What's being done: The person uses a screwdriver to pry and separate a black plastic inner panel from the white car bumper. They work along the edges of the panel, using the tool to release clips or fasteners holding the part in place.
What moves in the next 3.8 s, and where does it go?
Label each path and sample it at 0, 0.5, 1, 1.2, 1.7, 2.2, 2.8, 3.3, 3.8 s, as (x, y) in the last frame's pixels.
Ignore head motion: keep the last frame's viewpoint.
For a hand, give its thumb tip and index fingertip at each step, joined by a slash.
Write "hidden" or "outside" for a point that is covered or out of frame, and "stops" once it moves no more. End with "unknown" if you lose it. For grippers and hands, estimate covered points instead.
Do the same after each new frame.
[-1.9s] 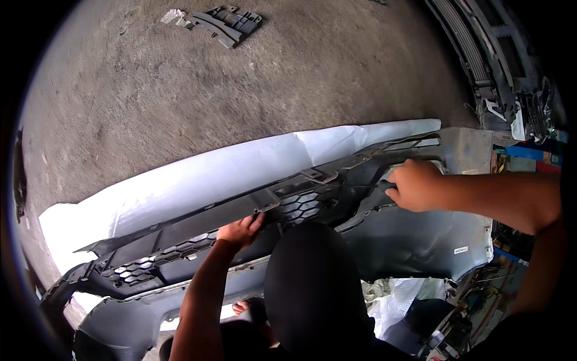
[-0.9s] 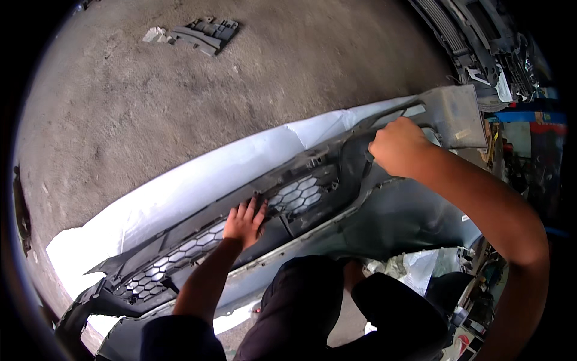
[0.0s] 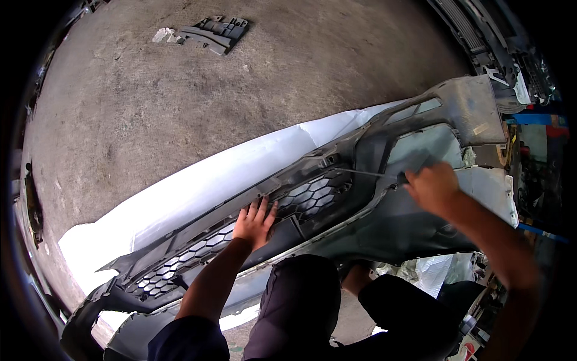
green-handled screwdriver: (389, 177) (370, 150) (388, 192) (382, 200) (373, 208) (390, 208) (398, 216) (397, 213) (402, 195)
white car bumper with black inner panel: (311, 218) (308, 220) (314, 215) (312, 216) (305, 213) stops
left hand: (272, 230)/(275, 203) (273, 228)/(275, 202) (273, 228)/(274, 201) (272, 227)/(273, 203) (267, 224)/(267, 198) (262, 225)/(263, 196) stops
right hand: (408, 189)/(414, 178) (394, 149)/(393, 148) (397, 205)/(406, 197) (391, 214)/(400, 208) (379, 221)/(387, 219) (394, 222)/(401, 219) (407, 228)/(403, 221) (411, 224)/(405, 219) (419, 204)/(414, 203)

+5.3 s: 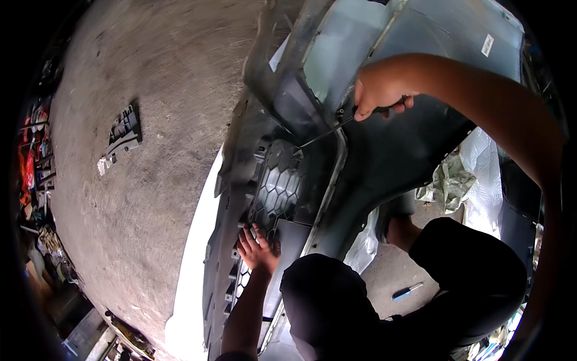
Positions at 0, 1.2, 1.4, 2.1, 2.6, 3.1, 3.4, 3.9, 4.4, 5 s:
green-handled screwdriver: (344, 122) (332, 155) (329, 168) (331, 191) (336, 196) (346, 143) (337, 165) (331, 171) (352, 115) (328, 77)
white car bumper with black inner panel: (296, 204) (309, 193) (303, 195) (292, 197) (294, 197) (300, 192) (305, 193) stops
right hand: (359, 118)/(369, 117) (359, 162)/(353, 165) (351, 187)/(348, 182) (343, 218)/(337, 202) (345, 221)/(344, 203) (381, 159)/(363, 137) (356, 185)/(339, 163) (346, 188)/(330, 171) (376, 119)/(379, 105) (346, 71)/(345, 53)

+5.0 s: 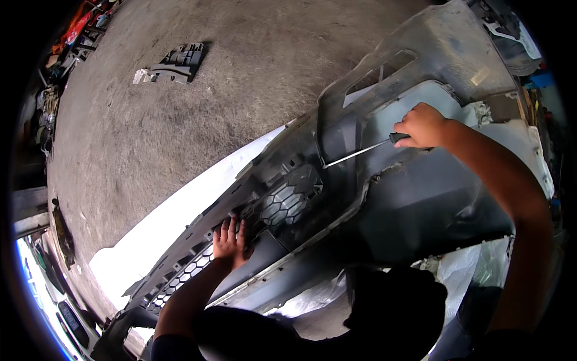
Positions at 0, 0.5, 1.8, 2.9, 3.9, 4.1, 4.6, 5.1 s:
green-handled screwdriver: (382, 143) (373, 135) (360, 123) (378, 126) (421, 196) (398, 192) (400, 195) (387, 217)
white car bumper with black inner panel: (299, 220) (293, 221) (298, 228) (301, 226) (305, 235) stops
left hand: (249, 248)/(242, 220) (244, 248)/(236, 223) (248, 131)/(223, 145) (242, 169)/(239, 151) (240, 196)/(239, 179) (238, 195)/(236, 177) (240, 192)/(236, 176) (246, 198)/(243, 182)
right hand: (399, 147)/(407, 132) (393, 137)/(401, 122) (361, 88)/(365, 81) (396, 93)/(403, 92) (443, 177)/(459, 169) (408, 190)/(427, 174) (417, 201)/(434, 189) (395, 226)/(411, 221)

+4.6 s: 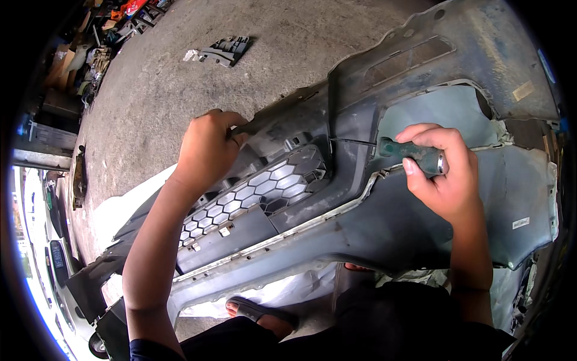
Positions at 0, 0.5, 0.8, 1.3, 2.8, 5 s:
green-handled screwdriver: (384, 146) (364, 158) (371, 156) (369, 151) (364, 134) outside
white car bumper with black inner panel: (288, 197) (288, 196) (286, 196) (287, 195) (283, 197) (150, 236)
left hand: (240, 136)/(241, 122) (243, 141)/(244, 126) (242, 136)/(242, 123) (243, 136)/(243, 122) (247, 133)/(248, 121) (177, 249)/(130, 226)
right hand: (405, 160)/(420, 139) (377, 179)/(388, 159) (384, 175)/(403, 154) (385, 169)/(398, 149) (372, 138)/(380, 116) unknown

